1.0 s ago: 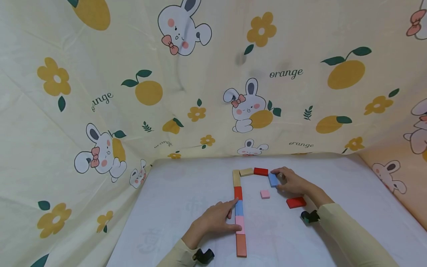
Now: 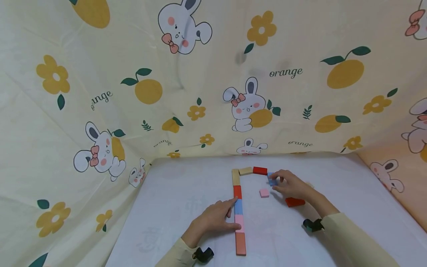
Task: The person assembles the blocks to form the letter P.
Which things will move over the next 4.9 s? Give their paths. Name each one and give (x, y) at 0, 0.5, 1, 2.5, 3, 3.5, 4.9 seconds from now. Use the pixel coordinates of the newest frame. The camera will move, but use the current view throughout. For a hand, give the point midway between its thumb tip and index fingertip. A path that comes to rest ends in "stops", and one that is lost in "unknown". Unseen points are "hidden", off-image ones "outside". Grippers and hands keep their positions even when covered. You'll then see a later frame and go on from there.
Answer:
small pink square block: (264, 192) (264, 193) (259, 194) (246, 195) stops
right hand: (274, 183) (268, 192) (262, 195) (250, 198) (251, 197) (270, 196) (298, 203)

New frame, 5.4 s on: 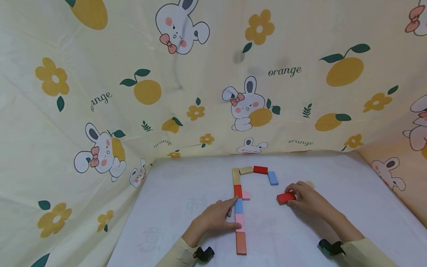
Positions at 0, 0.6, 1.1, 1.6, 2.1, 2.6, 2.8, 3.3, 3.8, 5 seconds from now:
red rectangular block: (286, 197) (270, 193) (262, 194) (259, 194) stops
right hand: (290, 199) (274, 195) (266, 195) (263, 197) (262, 196) (261, 196) (262, 196) (263, 195) (280, 191) (310, 187)

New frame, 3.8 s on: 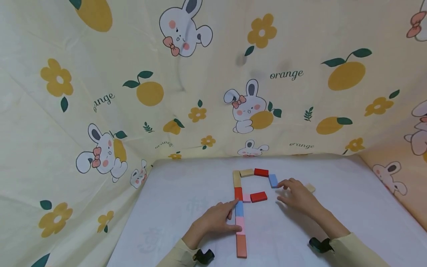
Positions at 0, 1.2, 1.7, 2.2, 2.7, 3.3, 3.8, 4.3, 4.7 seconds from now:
plain wooden rectangular block: (310, 188) (306, 189) (304, 190) (288, 191) (276, 192) stops
right hand: (280, 194) (311, 190) (309, 191) (292, 192) (280, 194) stops

